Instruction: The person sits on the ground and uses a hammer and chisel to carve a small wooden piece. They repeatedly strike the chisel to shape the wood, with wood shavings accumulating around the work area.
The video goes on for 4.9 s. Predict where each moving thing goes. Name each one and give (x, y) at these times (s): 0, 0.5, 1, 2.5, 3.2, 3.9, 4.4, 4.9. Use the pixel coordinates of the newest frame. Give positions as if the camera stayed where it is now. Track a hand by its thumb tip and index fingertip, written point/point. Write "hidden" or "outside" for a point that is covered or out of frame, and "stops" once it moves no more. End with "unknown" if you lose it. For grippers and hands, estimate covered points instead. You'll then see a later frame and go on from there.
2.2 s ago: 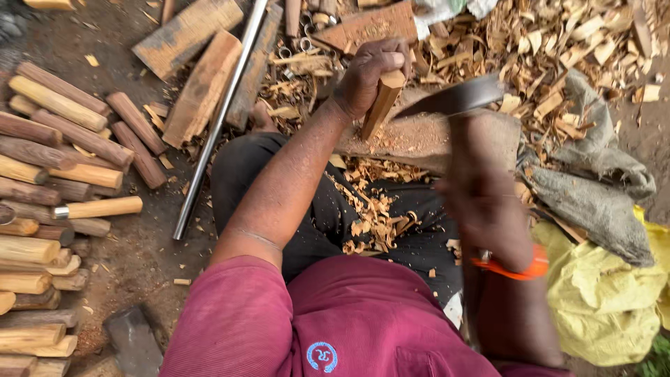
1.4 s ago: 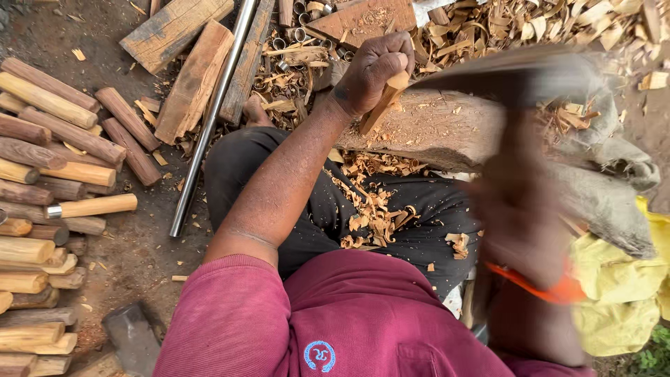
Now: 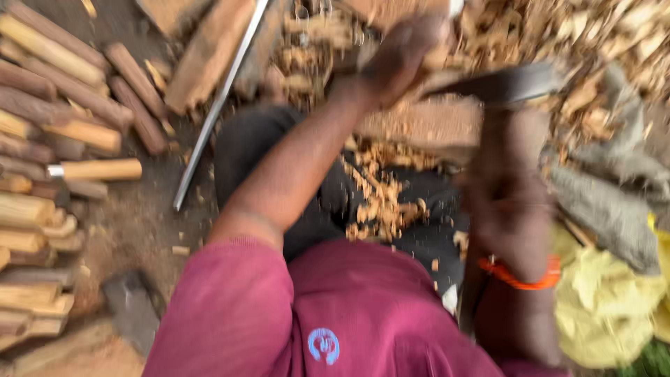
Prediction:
small wooden handle blank: (415, 80) (419, 76) (415, 74) (411, 69) (413, 65) (413, 73) (407, 69) (405, 69)
adze hammer with wooden handle: (508, 141) (533, 143) (544, 154) (549, 166) (437, 143) (509, 151) (447, 140) (440, 144)
left hand: (441, 32)/(445, 45) (439, 33)/(443, 50) (434, 26)/(439, 45) (421, 22)/(432, 37) (419, 12)/(430, 27) (436, 21)/(424, 26) (430, 19)/(412, 27) (430, 27)/(414, 27)
right hand: (464, 178)/(517, 106) (484, 184)/(561, 115) (484, 185)/(583, 108) (476, 193)/(549, 132) (427, 169)/(449, 102) (460, 179)/(521, 107) (436, 173)/(464, 111) (432, 169)/(458, 105)

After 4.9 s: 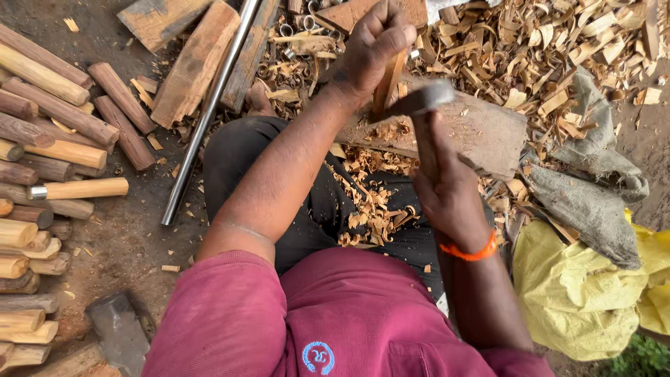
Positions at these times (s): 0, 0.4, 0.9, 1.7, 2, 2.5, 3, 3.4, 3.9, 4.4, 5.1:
adze hammer with wooden handle: (429, 147) (434, 163) (551, 151) (562, 140) (452, 139) (445, 142) (443, 144) (458, 141) (424, 143) (427, 144) (432, 156)
left hand: (412, 37)/(397, 38) (392, 12)/(408, 41) (413, 41)/(414, 59) (415, 40)/(414, 59) (412, 38)/(412, 55) (411, 35)/(410, 53) (412, 35)/(414, 53) (410, 33)/(412, 52) (404, 24)/(410, 43) (423, 30)/(409, 39) (402, 16)/(402, 18)
right hand: (422, 172)/(444, 109) (420, 184)/(449, 129) (462, 178)/(528, 99) (498, 184)/(593, 98) (471, 167)/(526, 99) (453, 162)/(490, 81) (435, 172)/(472, 97) (435, 149)/(479, 89) (424, 166)/(455, 98) (420, 173)/(447, 104) (416, 180)/(452, 123)

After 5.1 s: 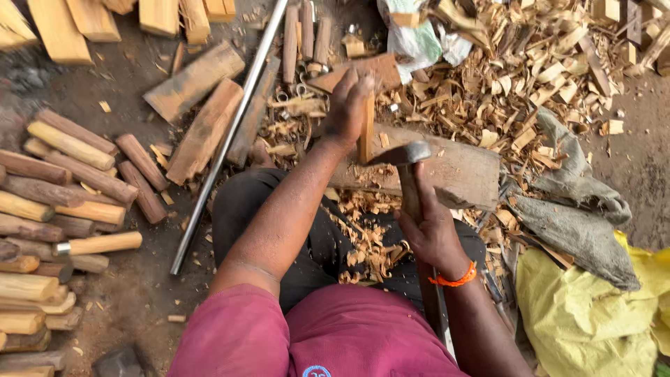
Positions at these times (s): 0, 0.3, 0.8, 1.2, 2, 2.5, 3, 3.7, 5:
small wooden handle blank: (366, 126) (370, 129) (368, 130) (367, 132) (375, 136) (371, 134) (370, 134) (368, 130) (418, 256)
adze hammer with wooden handle: (411, 191) (431, 184) (423, 183) (430, 196) (507, 177) (477, 181) (441, 181) (460, 185) (497, 228)
left hand: (372, 82)/(373, 83) (386, 94)/(380, 94) (389, 95)/(384, 99) (373, 93)/(382, 108) (387, 104)/(388, 116) (384, 101)/(387, 114) (377, 97)/(386, 110) (374, 93)/(383, 105) (442, 275)/(424, 258)
right hand: (401, 213)/(424, 161) (422, 221)/(436, 163) (411, 211)/(429, 154) (416, 218)/(442, 167) (462, 207)/(505, 158) (449, 218)/(479, 158) (426, 215)/(451, 155) (427, 213)/(460, 150) (472, 236)/(525, 198)

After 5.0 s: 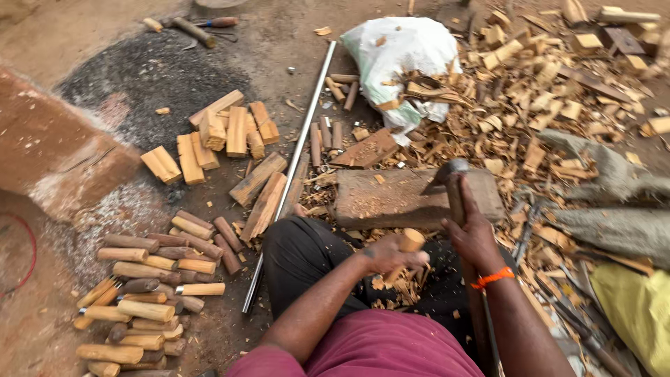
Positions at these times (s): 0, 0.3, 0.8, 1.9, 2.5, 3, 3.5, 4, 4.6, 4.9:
small wooden handle blank: (406, 249) (328, 241) (277, 253) (389, 310) (361, 210) (355, 163) (357, 166) (357, 169) (360, 170) (352, 167)
adze hammer with wooden handle: (457, 207) (461, 209) (454, 215) (455, 222) (451, 211) (444, 202) (412, 169) (429, 156) (413, 160) (385, 192)
left hand: (424, 256)/(419, 255) (331, 225)/(338, 223) (260, 248)/(275, 236) (375, 326)/(375, 303) (365, 209)/(364, 184) (350, 139)/(364, 149) (364, 148)/(361, 158) (358, 147)/(363, 159) (362, 149)/(367, 161) (350, 143)/(356, 154)
right hand: (444, 221)/(464, 176) (447, 222)/(470, 179) (443, 228)/(453, 207) (450, 251)/(471, 215) (442, 247)/(461, 206) (431, 228)/(456, 185) (402, 207)/(414, 154) (417, 202)/(434, 149) (398, 198)/(404, 148) (390, 222)/(386, 180)

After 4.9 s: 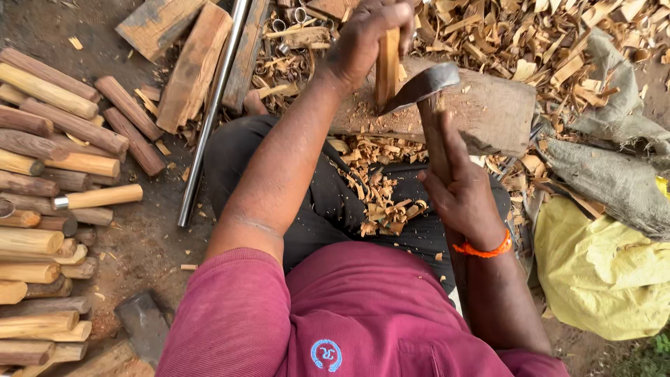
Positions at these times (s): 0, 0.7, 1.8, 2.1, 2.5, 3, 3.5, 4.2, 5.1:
small wooden handle blank: (387, 65) (382, 70) (385, 68) (385, 69) (387, 69) (377, 58) (380, 67) (386, 67) (373, 70)
adze hammer with wooden handle: (434, 131) (422, 133) (448, 125) (475, 130) (508, 143) (421, 134) (568, 153) (465, 123) (453, 131)
left hand: (402, 15)/(400, 38) (402, 21)/(399, 40) (404, 24)/(403, 33) (401, 20)/(395, 40) (401, 17)/(400, 29) outside/(386, 16) (395, 25)/(392, 42) (400, 23)/(396, 37) (379, 12)/(388, 42)
right hand: (425, 176)/(449, 116) (428, 174)/(439, 108) (433, 179)/(453, 114) (433, 179)/(469, 109) (460, 183)/(497, 116) (421, 181)/(438, 129) (490, 193)/(575, 114) (432, 169)/(454, 99) (430, 173)/(461, 100)

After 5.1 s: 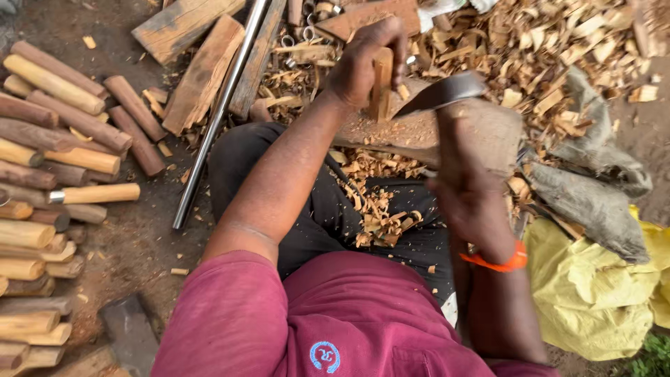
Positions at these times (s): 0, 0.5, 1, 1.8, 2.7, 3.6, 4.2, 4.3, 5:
small wooden handle blank: (381, 84) (384, 85) (390, 87) (389, 87) (388, 85) (390, 78) outside (425, 15) (402, 96)
adze hammer with wooden handle: (454, 141) (419, 140) (427, 140) (466, 123) (518, 147) (440, 161) (444, 169) stops
left hand: (390, 32)/(396, 59) (400, 42)/(397, 58) (407, 36)/(401, 55) (414, 50)/(401, 64) (412, 32)/(405, 60) (411, 58)/(397, 59) (408, 28)/(408, 17) (418, 54)/(424, 28) (415, 34)/(437, 60)
right hand: (432, 181)/(463, 113) (425, 173)/(434, 112) (420, 176)/(440, 113) (447, 172)/(485, 93) (464, 186)/(533, 113) (420, 187)/(453, 135) stops

